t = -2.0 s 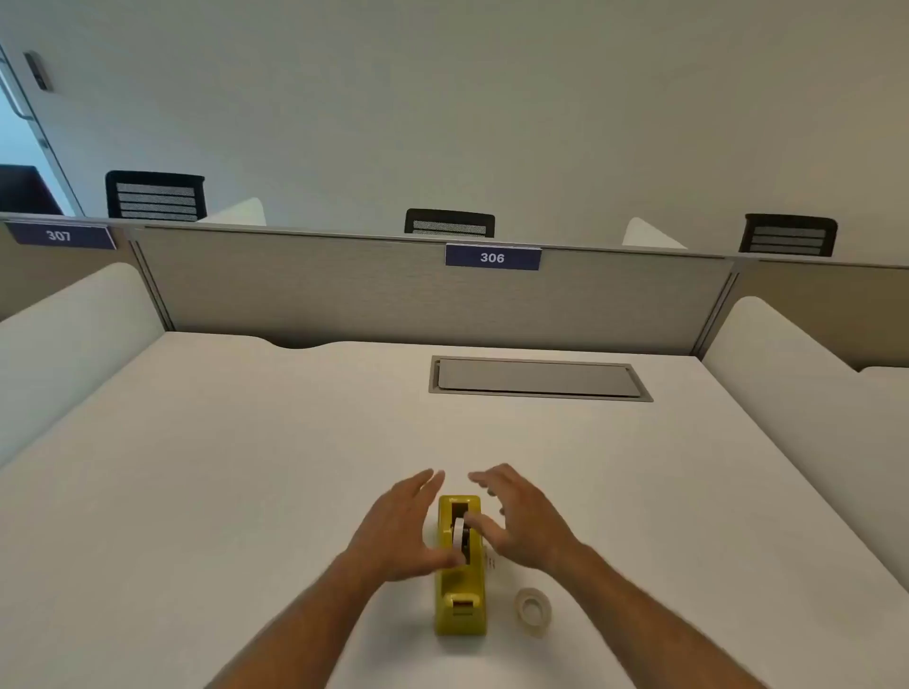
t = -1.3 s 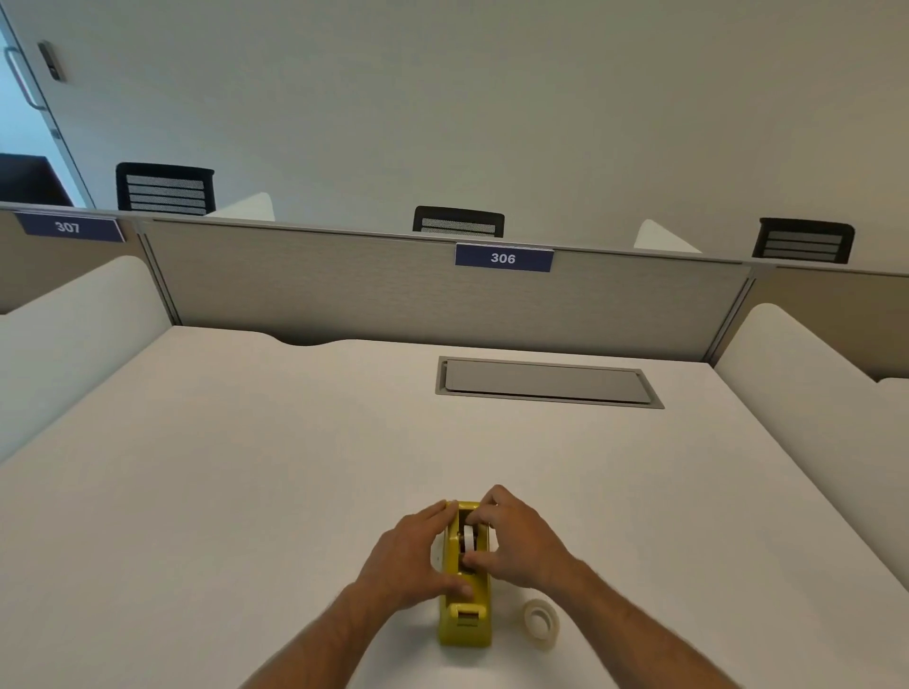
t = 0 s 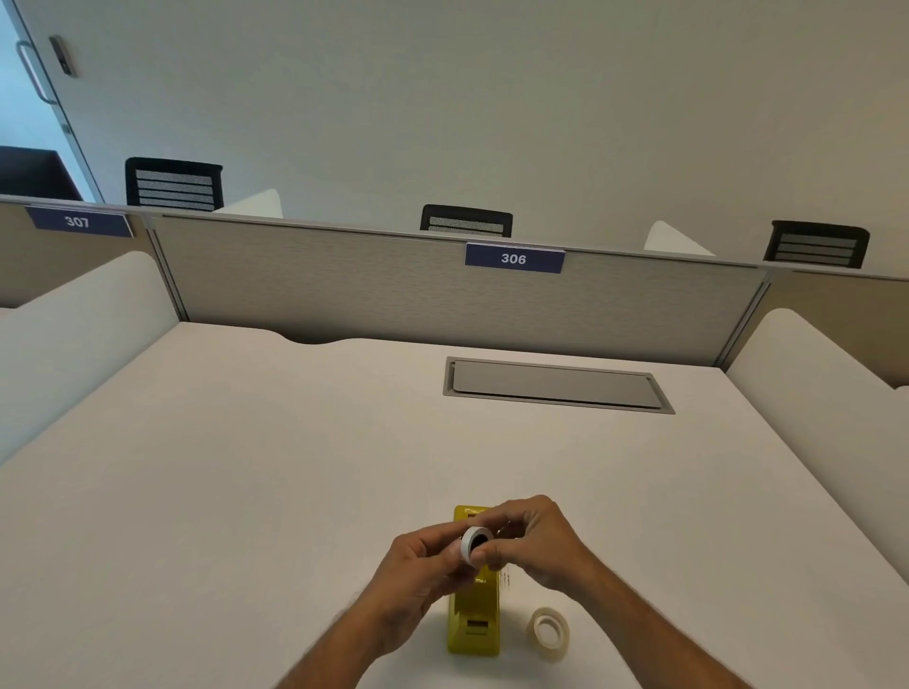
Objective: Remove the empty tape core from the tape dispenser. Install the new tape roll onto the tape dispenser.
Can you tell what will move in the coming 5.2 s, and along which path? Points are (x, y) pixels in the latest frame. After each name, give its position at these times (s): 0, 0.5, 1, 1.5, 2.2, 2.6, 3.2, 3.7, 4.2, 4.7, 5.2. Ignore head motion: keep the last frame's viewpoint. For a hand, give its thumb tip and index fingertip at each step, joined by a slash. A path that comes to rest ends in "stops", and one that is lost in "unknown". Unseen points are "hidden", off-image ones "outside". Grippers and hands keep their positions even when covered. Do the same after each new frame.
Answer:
empty white tape core: (476, 544) (481, 551) (507, 524) (546, 575) (541, 582) stops
cream-colored tape roll: (548, 632) (548, 632) (548, 632) (548, 632) (544, 624) (513, 559) (500, 534) (490, 539) (483, 535) (480, 539) (479, 548)
left hand: (473, 543)/(482, 523) (482, 550)/(487, 537) (467, 538)/(471, 525) (475, 546)/(479, 526) (474, 550)/(473, 529) (482, 552)/(480, 527) (477, 542)/(484, 513) (476, 547)/(491, 519) (462, 547)/(464, 511) (475, 566)/(461, 503) (475, 566)/(459, 504)
right hand: (472, 558)/(467, 528) (477, 559)/(474, 536) (503, 520)/(506, 510) (554, 579)/(552, 577) (514, 628)/(528, 601) (501, 579)/(508, 541) (492, 565)/(496, 514) (479, 573)/(487, 521) (473, 563)/(478, 519) stops

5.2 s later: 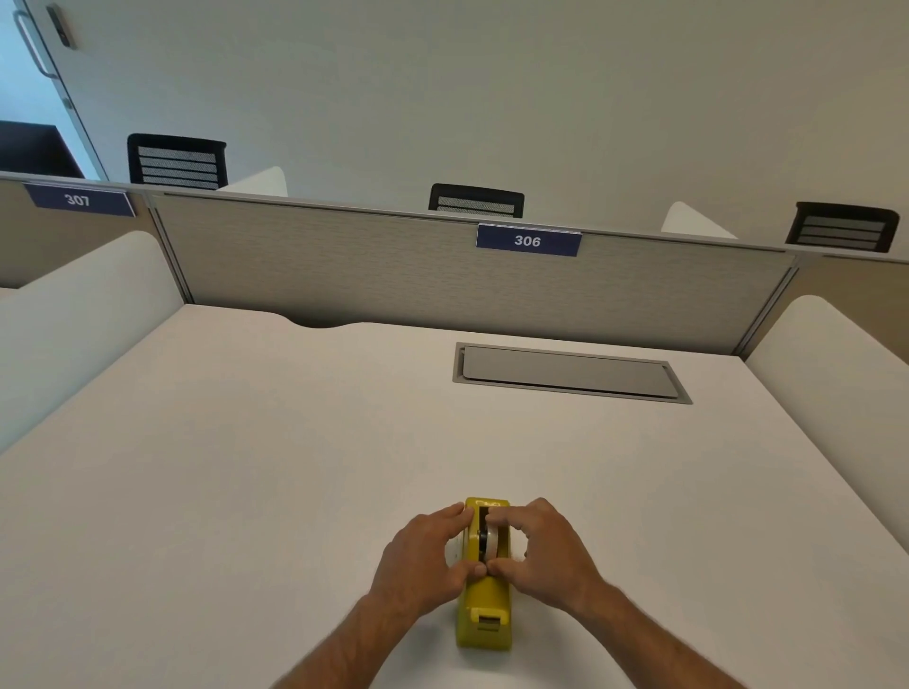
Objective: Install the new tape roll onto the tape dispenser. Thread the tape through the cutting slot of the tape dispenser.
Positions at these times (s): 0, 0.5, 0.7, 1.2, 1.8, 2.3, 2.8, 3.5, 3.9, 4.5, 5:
left hand: (487, 560)/(470, 496) (490, 560)/(478, 498) (494, 556)/(487, 502) (499, 559)/(491, 505) (503, 562)/(491, 508) (501, 561)/(492, 512) (502, 561)/(492, 512) (503, 563)/(493, 510) (501, 560)/(493, 503) (500, 567)/(491, 509) (501, 567)/(491, 511)
right hand: (482, 561)/(483, 512) (491, 549)/(480, 521) (489, 543)/(480, 530) (491, 536)/(484, 536) (490, 537)/(485, 538) (489, 537)/(484, 531) (489, 534)/(484, 530) (490, 533)/(485, 529) (490, 540)/(488, 538) (492, 535)/(484, 531) (491, 532)/(483, 529)

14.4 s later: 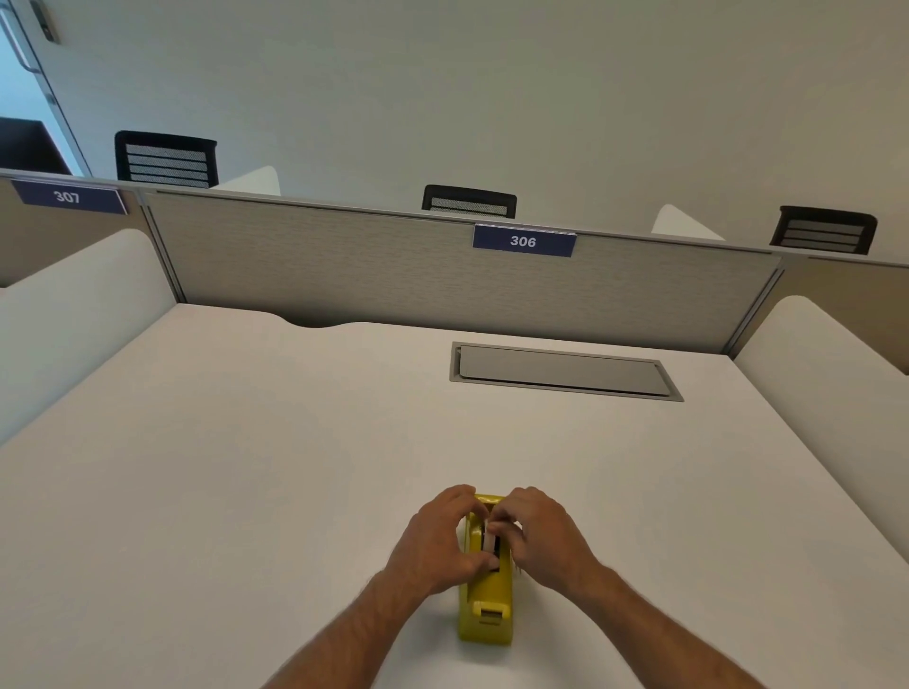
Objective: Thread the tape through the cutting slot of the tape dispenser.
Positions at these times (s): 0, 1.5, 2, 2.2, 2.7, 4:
left hand: (503, 565)/(490, 516) (491, 575)/(480, 492) (490, 575)/(479, 493) (490, 575)/(479, 492) (490, 575)/(480, 491) (473, 509)/(474, 446)
right hand: (495, 520)/(489, 523) (489, 586)/(488, 577) (484, 644)/(491, 632) (486, 645)/(494, 632) (488, 642)/(495, 622) (553, 489)/(562, 458)

